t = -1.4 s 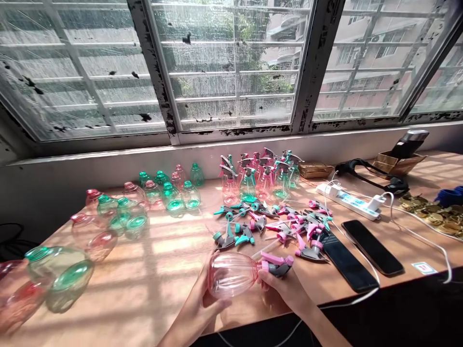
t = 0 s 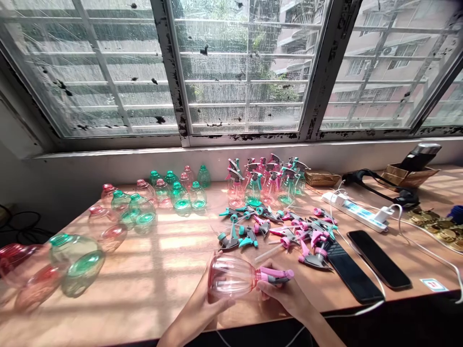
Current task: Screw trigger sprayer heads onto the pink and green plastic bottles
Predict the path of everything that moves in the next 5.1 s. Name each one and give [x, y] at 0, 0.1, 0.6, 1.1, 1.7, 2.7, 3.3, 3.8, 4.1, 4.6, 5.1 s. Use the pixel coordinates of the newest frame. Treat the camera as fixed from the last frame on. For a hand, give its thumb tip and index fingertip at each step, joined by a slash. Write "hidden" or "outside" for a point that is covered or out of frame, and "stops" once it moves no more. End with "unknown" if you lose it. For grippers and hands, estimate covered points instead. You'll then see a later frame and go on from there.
left hand: [231, 298]/[216, 250] [231, 298]/[215, 249] [228, 291]/[219, 252] [224, 288]/[211, 251] [227, 292]/[214, 253] stops
right hand: [259, 283]/[262, 282] [259, 282]/[262, 286] [257, 279]/[262, 286] [256, 281]/[262, 284] [256, 278]/[262, 283] [255, 277]/[259, 279] [259, 279]/[262, 293] [256, 278]/[258, 288] [260, 276]/[262, 292] [262, 280]/[259, 284] [262, 277]/[256, 264]

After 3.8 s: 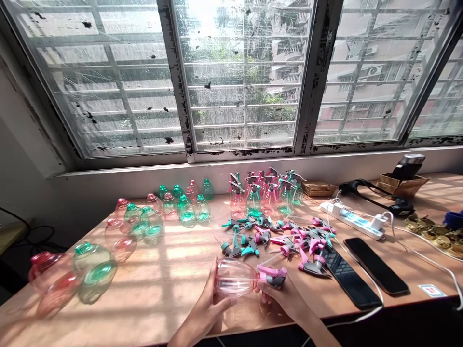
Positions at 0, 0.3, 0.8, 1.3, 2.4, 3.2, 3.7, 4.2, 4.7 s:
right hand: [258, 281]/[260, 293] [261, 278]/[264, 296] [262, 281]/[261, 288] [263, 280]/[258, 270] [261, 282]/[264, 292] [260, 281]/[256, 276] [260, 282]/[265, 296] [260, 281]/[260, 285] [260, 282]/[255, 273]

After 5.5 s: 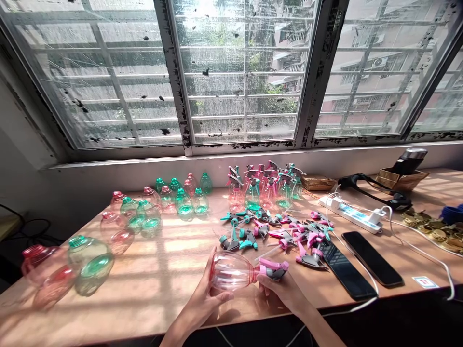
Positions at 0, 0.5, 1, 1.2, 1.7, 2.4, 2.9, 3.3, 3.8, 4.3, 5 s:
left hand: [233, 291]/[214, 246] [232, 290]/[211, 246] [231, 288]/[212, 246] [230, 289]/[212, 247] [230, 288]/[212, 247] [227, 283]/[214, 248] [226, 282]/[213, 248] [231, 289]/[212, 247] stops
right hand: [257, 275]/[253, 263] [257, 275]/[253, 265] [257, 274]/[254, 265] [257, 275]/[253, 265] [257, 275]/[262, 287] [258, 276]/[262, 287] [258, 275]/[252, 263] [258, 274]/[252, 264] [259, 274]/[253, 264] [258, 275]/[262, 287] [258, 276]/[261, 285]

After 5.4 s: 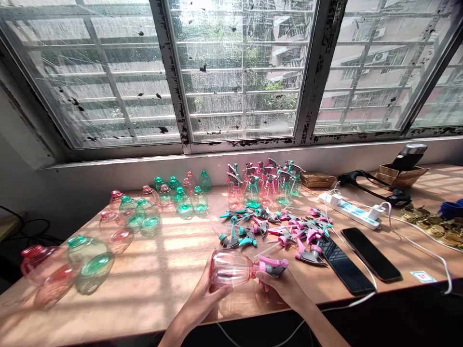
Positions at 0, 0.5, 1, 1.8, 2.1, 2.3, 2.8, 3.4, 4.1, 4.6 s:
right hand: [257, 272]/[262, 284] [258, 272]/[262, 283] [257, 272]/[261, 283] [257, 272]/[262, 284] [257, 271]/[260, 282] [256, 271]/[261, 283] [257, 270]/[255, 274] [256, 271]/[251, 264] [257, 272]/[260, 283] [257, 272]/[252, 264]

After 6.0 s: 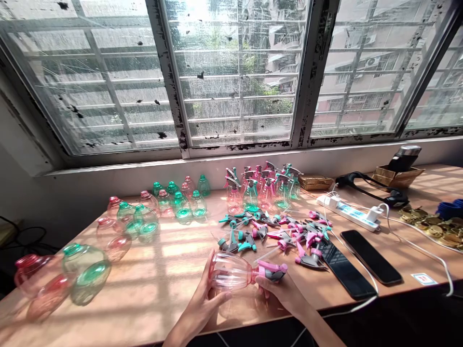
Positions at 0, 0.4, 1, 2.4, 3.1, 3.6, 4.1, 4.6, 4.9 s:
right hand: [256, 277]/[253, 275] [255, 278]/[250, 267] [256, 278]/[252, 274] [256, 277]/[256, 282] [256, 279]/[261, 290] stops

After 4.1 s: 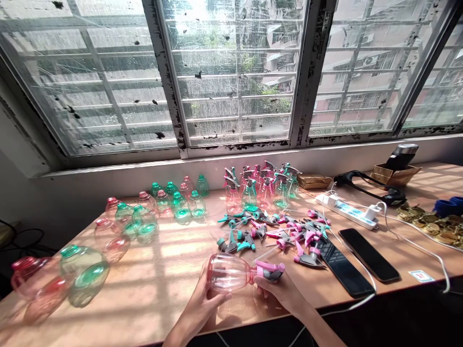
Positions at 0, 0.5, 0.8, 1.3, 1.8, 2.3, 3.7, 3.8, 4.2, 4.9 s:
right hand: [255, 278]/[258, 289] [255, 278]/[259, 289] [254, 277]/[259, 289] [255, 277]/[258, 288] [254, 277]/[257, 287] [255, 278]/[252, 280] [255, 277]/[260, 289] stops

